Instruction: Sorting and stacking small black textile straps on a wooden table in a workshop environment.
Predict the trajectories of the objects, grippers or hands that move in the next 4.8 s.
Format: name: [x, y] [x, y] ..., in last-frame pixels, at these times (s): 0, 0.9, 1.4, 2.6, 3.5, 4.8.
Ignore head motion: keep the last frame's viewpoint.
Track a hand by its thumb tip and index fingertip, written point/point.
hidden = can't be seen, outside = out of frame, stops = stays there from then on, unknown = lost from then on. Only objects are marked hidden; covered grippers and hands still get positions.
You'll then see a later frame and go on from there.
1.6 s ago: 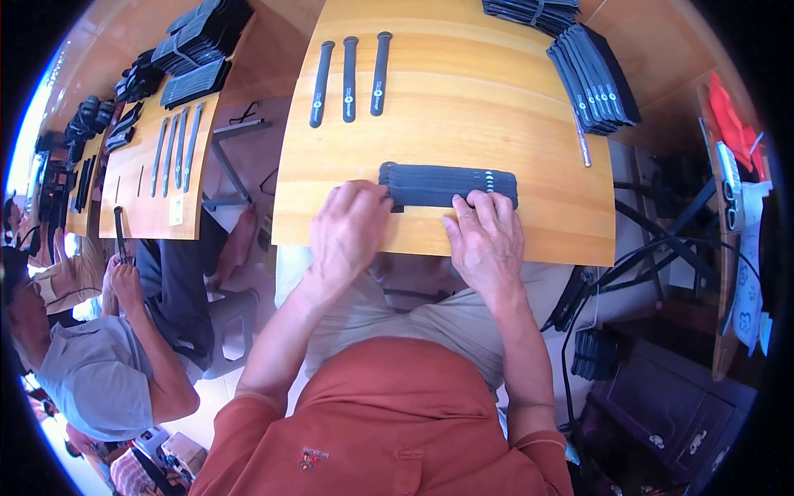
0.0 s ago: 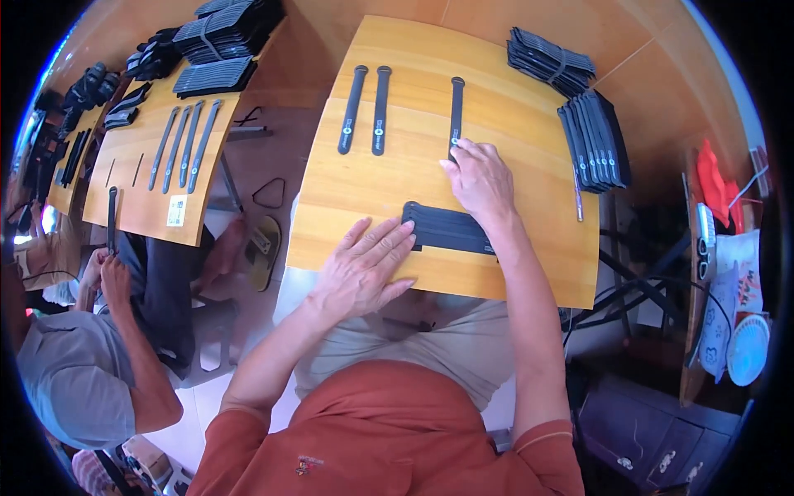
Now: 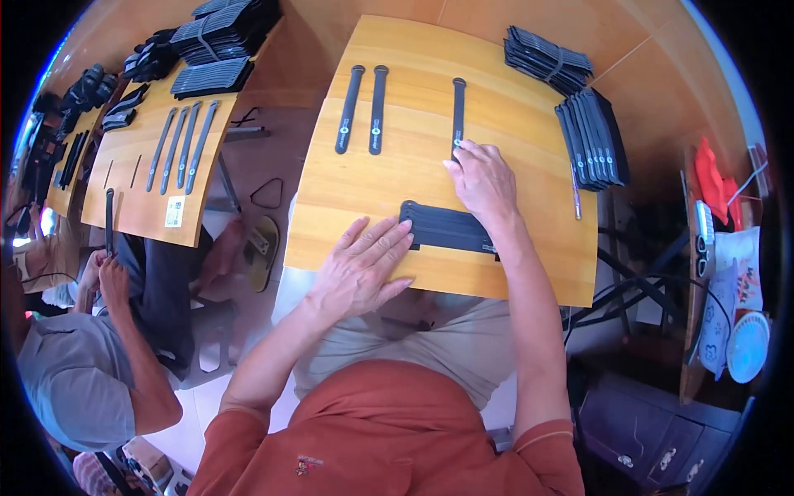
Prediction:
black strap with logo: [458, 119] [539, 237] [552, 294] [465, 264] [462, 246] [462, 246]
left hand: [409, 282]/[408, 239] [403, 276]/[401, 233] [410, 291]/[412, 251] [403, 262]/[402, 262] [397, 242]/[395, 242] [394, 242]/[392, 243]
right hand: [451, 164]/[458, 153] [520, 295]/[534, 277] [552, 327]/[556, 320] [517, 270]/[517, 260] [514, 259]/[514, 253] [513, 257]/[514, 251]

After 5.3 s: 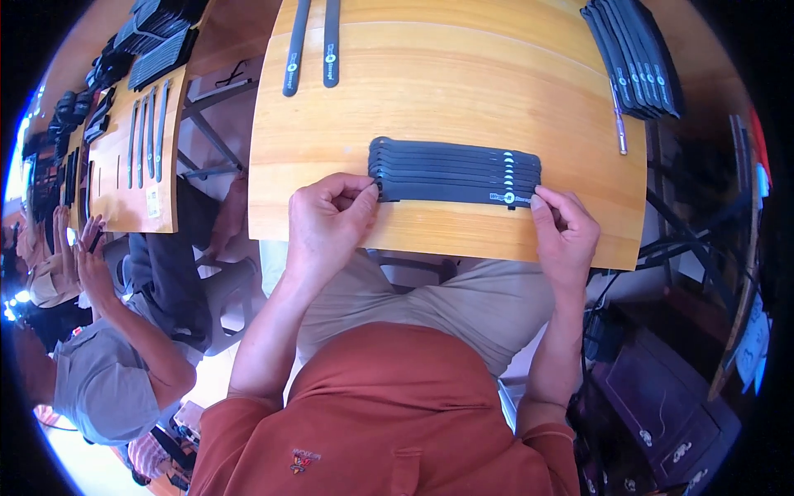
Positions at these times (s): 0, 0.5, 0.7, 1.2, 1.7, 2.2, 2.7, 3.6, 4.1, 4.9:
left hand: [373, 190]/[374, 191] [371, 188]/[371, 189] [371, 189]/[371, 189] [372, 189]/[371, 189] [371, 189]/[373, 192] [375, 189]/[373, 189] [372, 188]/[374, 192] [371, 191]/[369, 190] [372, 188]/[368, 187] [386, 208]/[377, 178]
right hand: [535, 200]/[537, 191] [534, 200]/[536, 191] [534, 200]/[535, 191] [534, 200]/[535, 191] [534, 200]/[537, 192] [535, 200]/[538, 192] [535, 199]/[539, 191] [534, 198]/[538, 191] [534, 198]/[536, 190] [463, 216]/[471, 195]

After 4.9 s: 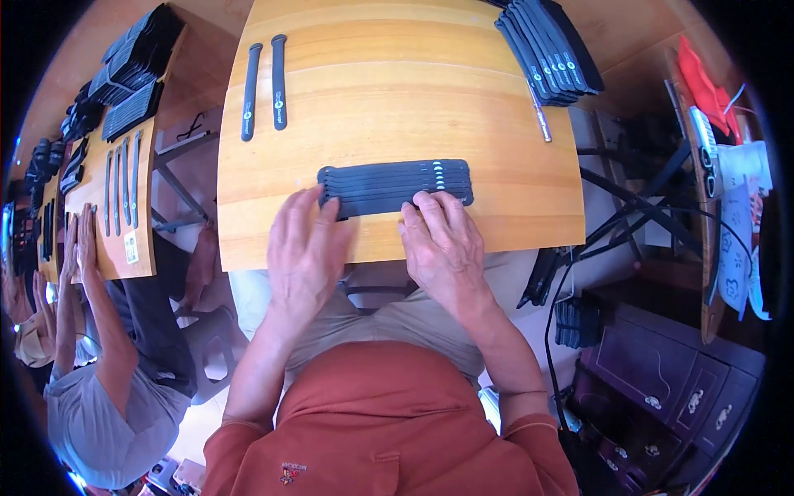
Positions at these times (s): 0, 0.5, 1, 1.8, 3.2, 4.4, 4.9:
black strap with logo: [278, 82] [278, 82] [278, 82] [278, 82] [506, 170] [476, 352] [424, 258]
left hand: [339, 229]/[328, 204] [363, 246]/[349, 205] [365, 248]/[352, 206] [327, 255]/[318, 213] [322, 253]/[312, 222] [436, 339]/[457, 293] [365, 281]/[370, 264]
right hand: [408, 225]/[412, 206] [407, 228]/[411, 206] [396, 174]/[401, 152] [390, 166]/[400, 128] [505, 252]/[509, 230] [521, 346]/[536, 328] [499, 240]/[500, 228]

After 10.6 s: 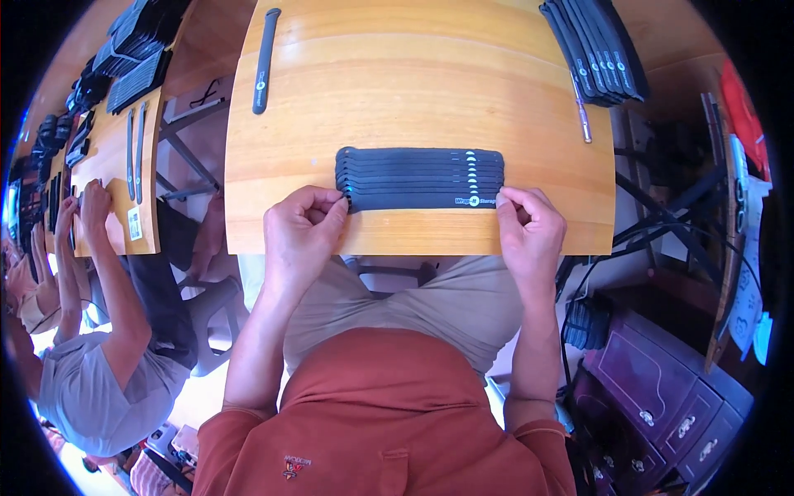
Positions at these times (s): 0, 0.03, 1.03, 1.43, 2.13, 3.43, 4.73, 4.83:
black strap with logo: [264, 60] [264, 60] [264, 60] [264, 60] [264, 60] [258, 125] [368, 319] [379, 309]
left hand: [342, 204]/[339, 203] [342, 204]/[339, 203] [344, 200]/[338, 198] [344, 199]/[339, 199] [345, 202]/[336, 192] [310, 215]/[283, 169] [336, 313]/[329, 299] [338, 303]/[331, 287]
right hand: [504, 198]/[505, 193] [504, 198]/[505, 193] [508, 209]/[502, 191] [509, 214]/[504, 190] [399, 235]/[408, 193] [459, 228]/[474, 189] [429, 296]/[423, 288] [447, 283]/[442, 273]

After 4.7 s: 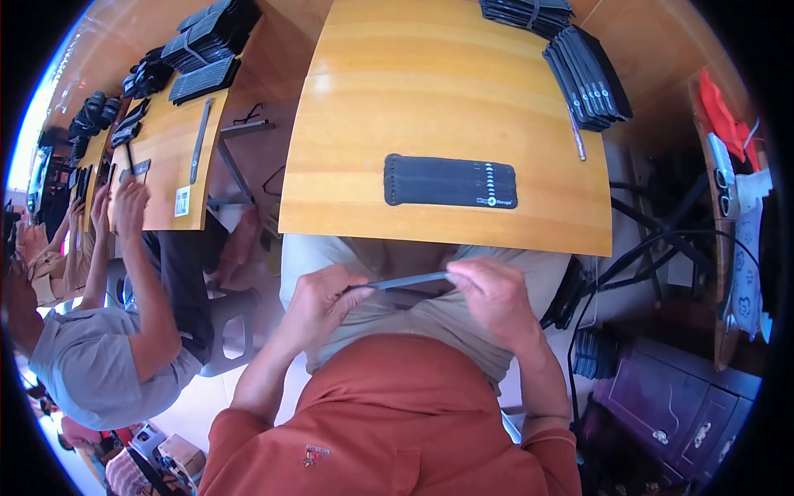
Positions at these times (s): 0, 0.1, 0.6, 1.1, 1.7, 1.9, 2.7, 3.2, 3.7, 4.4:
black strap with logo: [407, 280] [417, 272] [437, 228] [454, 208] [451, 203] stops
left hand: [370, 296]/[364, 283] [373, 285]/[368, 272] [383, 234]/[376, 226] [386, 210]/[385, 206] [383, 204]/[382, 206] [384, 205]/[383, 205] [383, 206]/[381, 207] stops
right hand: [455, 279]/[450, 270] [470, 269]/[466, 259] [499, 236]/[503, 227] [511, 220]/[514, 212] [515, 214]/[516, 206] stops

